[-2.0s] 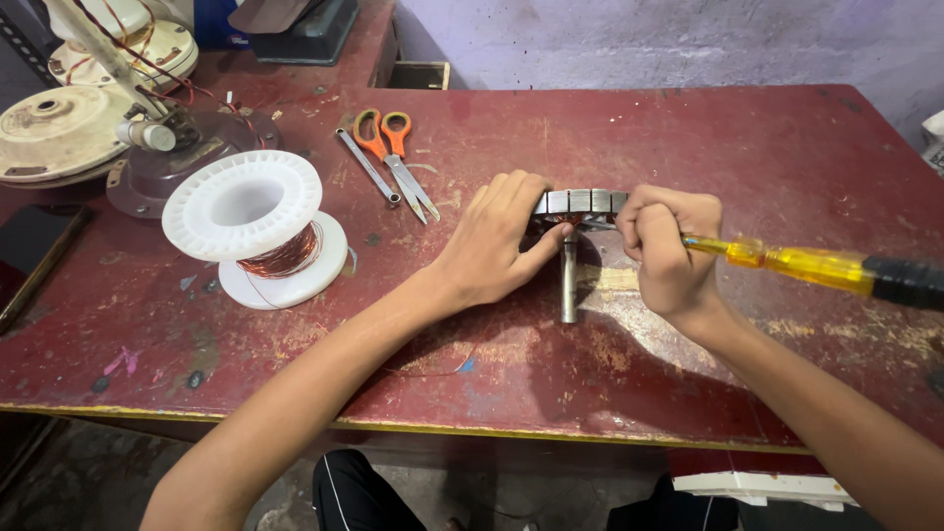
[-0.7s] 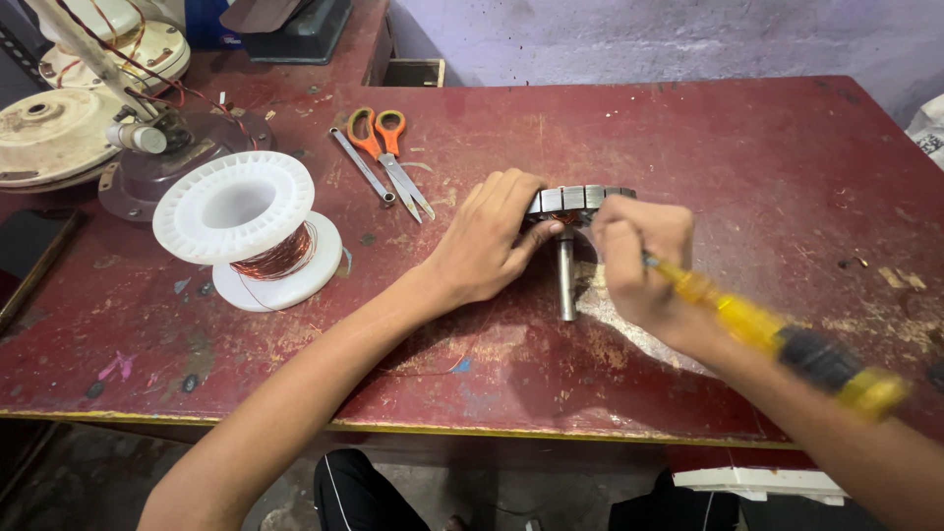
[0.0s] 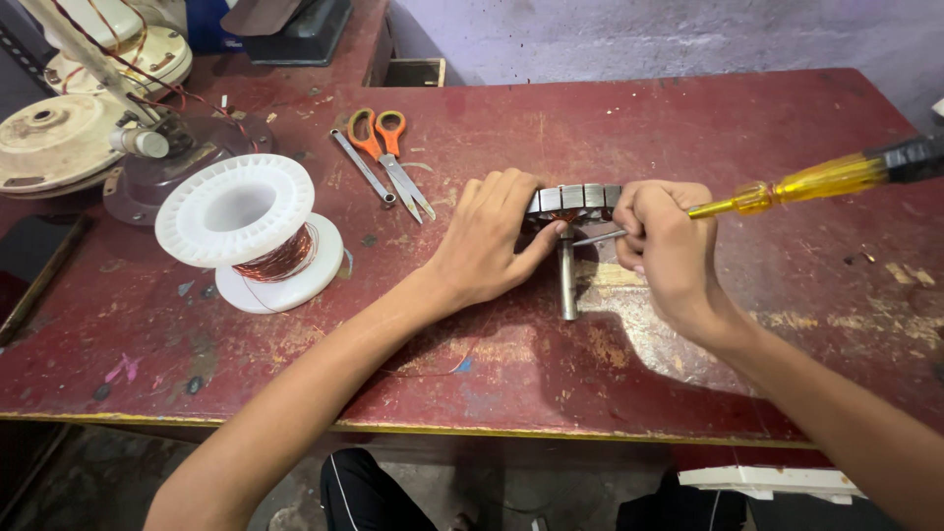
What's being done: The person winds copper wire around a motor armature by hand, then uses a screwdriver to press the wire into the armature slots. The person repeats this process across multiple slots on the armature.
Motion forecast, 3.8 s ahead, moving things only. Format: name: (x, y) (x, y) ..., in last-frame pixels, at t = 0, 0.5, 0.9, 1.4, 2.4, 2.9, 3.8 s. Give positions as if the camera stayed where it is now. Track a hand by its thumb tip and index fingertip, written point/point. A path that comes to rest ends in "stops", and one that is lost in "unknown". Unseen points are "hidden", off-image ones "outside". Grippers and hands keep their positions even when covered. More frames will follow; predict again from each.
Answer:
yellow-handled screwdriver: (760, 196) (738, 196) (599, 250) (607, 261) (597, 255) (599, 258) (593, 267)
right hand: (644, 205)/(643, 241) (656, 192)/(629, 199) (597, 239)/(576, 183) (583, 228)/(578, 183) (578, 229)/(583, 182) (585, 228)/(581, 184) (569, 218)/(585, 179)

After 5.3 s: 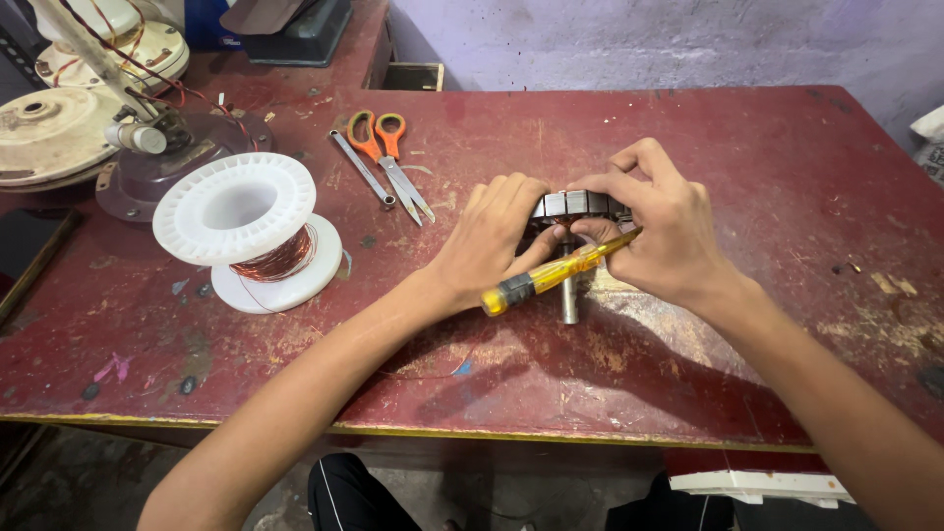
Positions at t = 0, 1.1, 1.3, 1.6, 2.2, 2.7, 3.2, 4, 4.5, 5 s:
yellow-handled screwdriver: (586, 258) (629, 254) (634, 265) (628, 253) hidden hidden hidden hidden hidden (643, 129)
left hand: (557, 235)/(550, 199) (556, 227)/(557, 187) (551, 228)/(555, 187) (552, 228)/(553, 192) (568, 235)/(557, 187) (570, 231)/(560, 185) (574, 233)/(562, 182) (557, 234)/(564, 179) (558, 229)/(560, 188) (547, 225)/(553, 188)
right hand: (572, 224)/(580, 189) (562, 223)/(580, 185) (566, 238)/(580, 186) (567, 228)/(584, 188) (687, 201)/(648, 175) (682, 243)/(661, 239) (663, 218)/(637, 224) (581, 196)/(554, 190) (627, 181)/(594, 205) (646, 142)/(650, 144)

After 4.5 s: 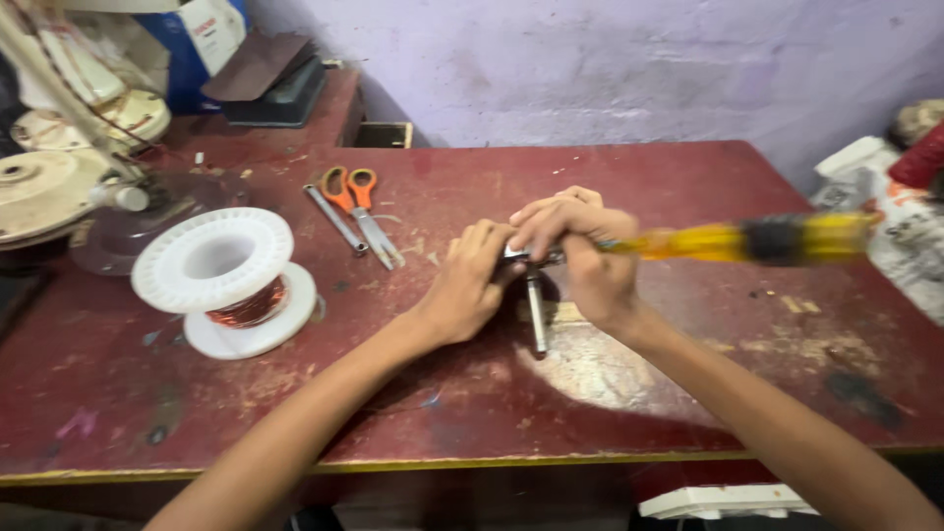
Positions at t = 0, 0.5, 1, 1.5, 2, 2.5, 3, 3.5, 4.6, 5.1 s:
yellow-handled screwdriver: (661, 243) (570, 187) (565, 217) (551, 209) stops
thin copper wire strand: hidden hidden hidden hidden (436, 387) hidden hidden hidden (505, 275) (498, 275)
left hand: (520, 267)/(520, 231) (510, 263)/(514, 232) (508, 265)/(516, 233) (492, 287)/(514, 232) (504, 245)/(516, 230) (505, 246)/(517, 229) (503, 249)/(515, 230) (503, 248)/(515, 228) (532, 270)/(527, 227) (551, 275)/(527, 225)
right hand: (573, 225)/(547, 245) (594, 190)/(598, 191) (588, 228)/(597, 220) (595, 209)/(589, 200) (539, 268)/(545, 251) (524, 262)/(519, 247) (522, 263)/(522, 249) (522, 266)/(515, 255) (540, 227)/(540, 223) (548, 208)/(544, 211)

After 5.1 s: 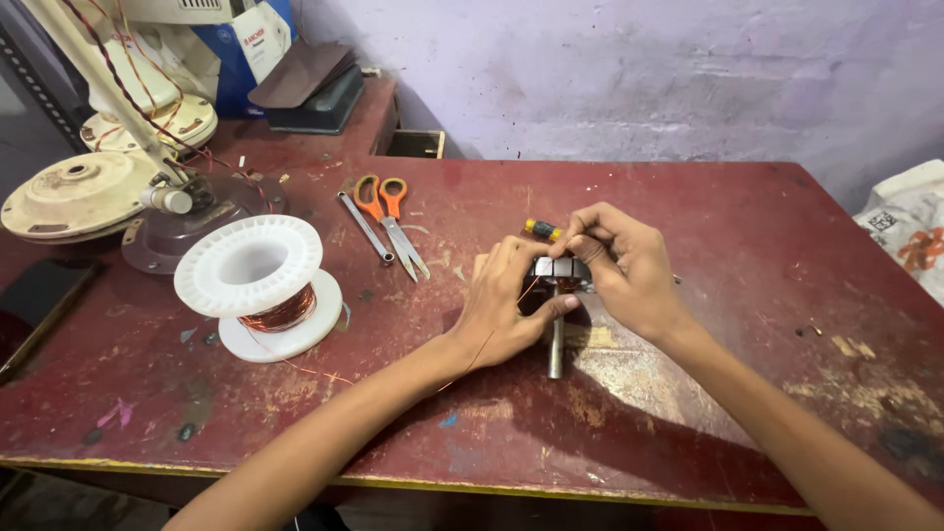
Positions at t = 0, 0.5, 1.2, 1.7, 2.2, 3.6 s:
thin copper wire strand: (519, 299) (540, 295) (506, 378) (472, 425) hidden (441, 505)
left hand: (575, 302)/(552, 249) (570, 297)/(555, 252) (566, 299)/(549, 250) (543, 296)/(543, 251) (529, 299)/(535, 251) (536, 296)/(541, 255)
right hand: (575, 232)/(571, 235) (602, 227)/(600, 229) (539, 345)/(519, 347) (531, 426)/(511, 424) (559, 322)/(532, 307) (518, 434)/(474, 408)

